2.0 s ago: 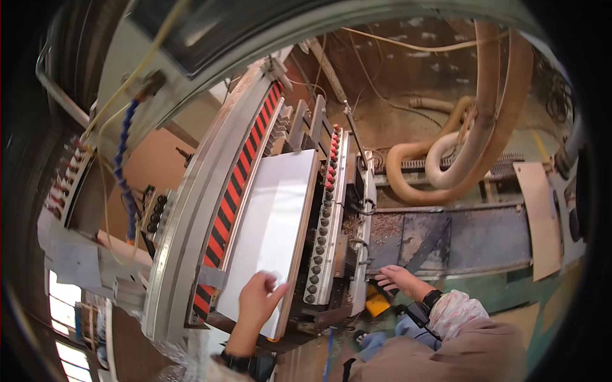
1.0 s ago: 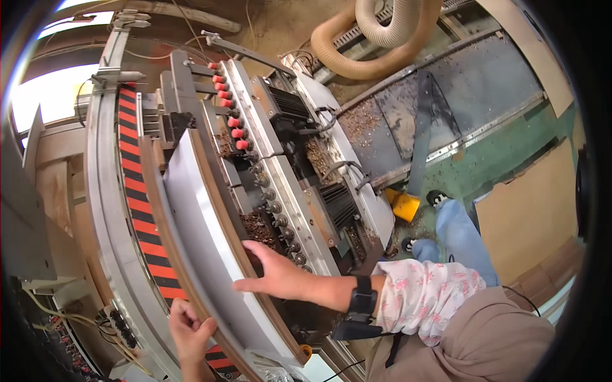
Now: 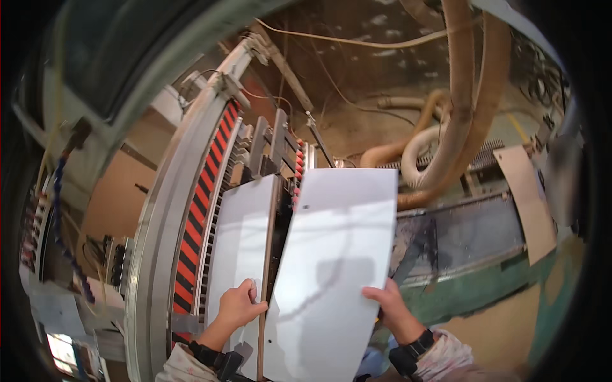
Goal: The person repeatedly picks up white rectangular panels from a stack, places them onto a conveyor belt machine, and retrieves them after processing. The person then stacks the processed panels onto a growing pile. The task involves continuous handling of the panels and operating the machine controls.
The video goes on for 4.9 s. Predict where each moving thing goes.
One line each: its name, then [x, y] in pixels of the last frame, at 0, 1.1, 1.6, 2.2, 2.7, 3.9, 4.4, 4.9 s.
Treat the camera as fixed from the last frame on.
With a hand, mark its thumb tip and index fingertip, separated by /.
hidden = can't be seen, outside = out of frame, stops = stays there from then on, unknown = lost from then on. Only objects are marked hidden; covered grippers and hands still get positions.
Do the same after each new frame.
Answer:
bundle of white panels: [332, 272] outside outside outside stops
bundle of white panels: [241, 263] [234, 312] stops
bundle of white panels: hidden outside outside outside outside outside outside [241, 379]
left hand: [264, 304]/[250, 297] outside outside outside outside outside outside outside
right hand: [366, 290]/[361, 277] outside [255, 381]/[253, 375] [230, 363]/[234, 353] [225, 362]/[230, 360] [210, 358]/[212, 354] outside [328, 279]/[324, 281]

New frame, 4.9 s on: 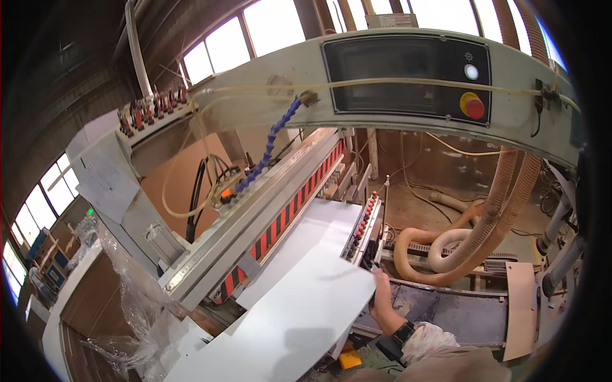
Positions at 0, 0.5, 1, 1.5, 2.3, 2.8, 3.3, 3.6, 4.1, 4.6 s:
bundle of white panels: [282, 325] [306, 260] [307, 253] [309, 256] [297, 259] [269, 272] [274, 275] [280, 271] [294, 261] [311, 257]
left hand: outside [268, 330]/[269, 332] [268, 326]/[272, 331] [249, 326]/[250, 324] [296, 337]/[262, 317] [270, 320]/[262, 312] [267, 326]/[262, 315] [258, 359]/[267, 366] [270, 368]/[273, 374] [300, 359]/[301, 359]
right hand: [377, 273]/[372, 276] [329, 261]/[349, 257] [332, 250]/[345, 248] [339, 268]/[343, 250] [333, 282]/[337, 274] [342, 272]/[330, 266] [339, 269]/[326, 262] [344, 269]/[331, 265] [341, 276]/[337, 275] [410, 292]/[405, 294]

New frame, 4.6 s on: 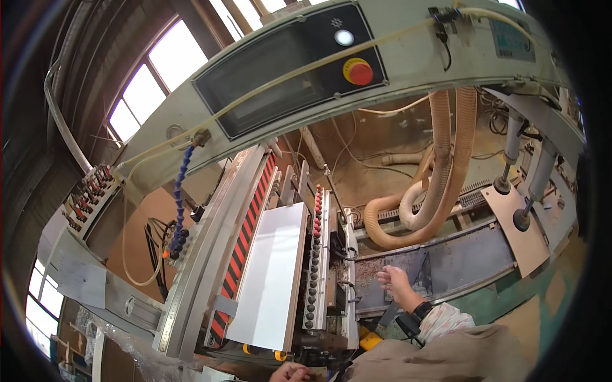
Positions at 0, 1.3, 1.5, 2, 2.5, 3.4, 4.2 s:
bundle of white panels: [271, 275] [278, 257] [282, 252] [273, 251] [273, 253] [260, 251] [275, 251]
left hand: [302, 370]/[304, 369] [288, 290]/[279, 264] [289, 289]/[283, 260] [277, 281]/[264, 255] [279, 279]/[262, 254] [264, 275]/[248, 248] [283, 285]/[282, 258]
right hand: [388, 267]/[383, 270] [376, 296]/[372, 301] [347, 303]/[344, 308] [288, 280]/[291, 276] [284, 266]/[286, 271] [289, 271]/[285, 267] [289, 268]/[286, 270]

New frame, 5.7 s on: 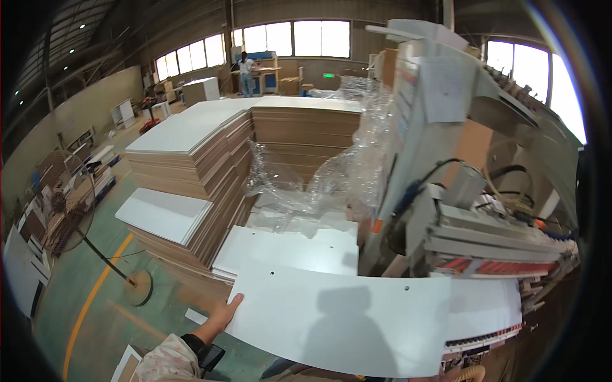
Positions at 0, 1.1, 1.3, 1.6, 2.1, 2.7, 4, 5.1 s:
bundle of white panels: [339, 320] [289, 267] [288, 265] [285, 271] [285, 273] [341, 257] stops
bundle of white panels: [301, 226] [301, 226] [305, 225] [300, 226] [296, 208] [311, 182] [478, 335] [492, 305]
left hand: [239, 295]/[239, 302] [224, 264]/[212, 244] [225, 259]/[214, 242] [223, 265]/[210, 247] [226, 263]/[211, 247] [285, 217]/[295, 216] [375, 322]/[372, 316] [420, 306]/[422, 302]
right hand: [431, 363]/[430, 355] [370, 257]/[369, 260] [358, 258]/[353, 261] [352, 255]/[353, 258] [354, 220]/[351, 223] [334, 198]/[343, 188] [498, 368]/[498, 353] [477, 326]/[483, 330]

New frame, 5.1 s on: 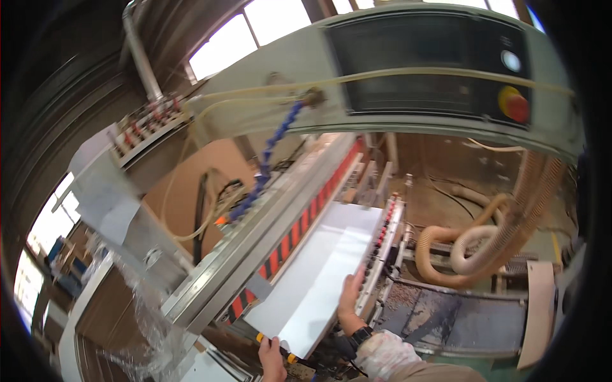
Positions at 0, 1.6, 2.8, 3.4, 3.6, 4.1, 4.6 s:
bundle of white panels: [259, 321] [259, 321] [259, 321] [259, 321] [259, 321] [259, 321] [342, 272]
bundle of white panels: [316, 277] [298, 283] [339, 273] [340, 262] [338, 262] [332, 253] [328, 255]
left hand: [275, 338]/[277, 333] outside [324, 327]/[315, 315] [333, 299]/[321, 294] [334, 300]/[323, 295] [315, 285]/[310, 277] [315, 283]/[311, 276]
right hand: [348, 277]/[361, 267] [357, 277]/[365, 276] [426, 316]/[420, 316] [415, 332]/[409, 334] [388, 328]/[381, 330] [350, 290]/[345, 297] [351, 274]/[347, 270]

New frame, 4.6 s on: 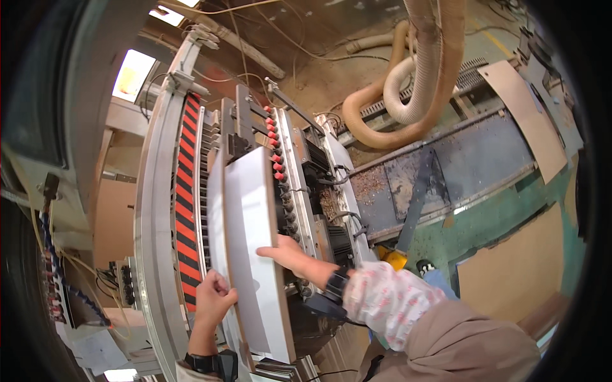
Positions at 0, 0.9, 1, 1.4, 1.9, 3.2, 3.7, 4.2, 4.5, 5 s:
bundle of white panels: [256, 250] [342, 260] [318, 287] outside outside outside stops
bundle of white panels: [220, 256] [239, 283] stops
left hand: [233, 291]/[221, 290] [310, 358]/[310, 349] [318, 369]/[325, 360] outside outside outside outside outside outside outside
right hand: [260, 250]/[259, 244] [422, 238]/[411, 211] [391, 267]/[383, 244] [295, 352]/[279, 341] [281, 370]/[279, 363] [168, 377]/[164, 368] [159, 366]/[155, 359] [157, 368]/[158, 365] outside/[165, 380] outside/[176, 376]

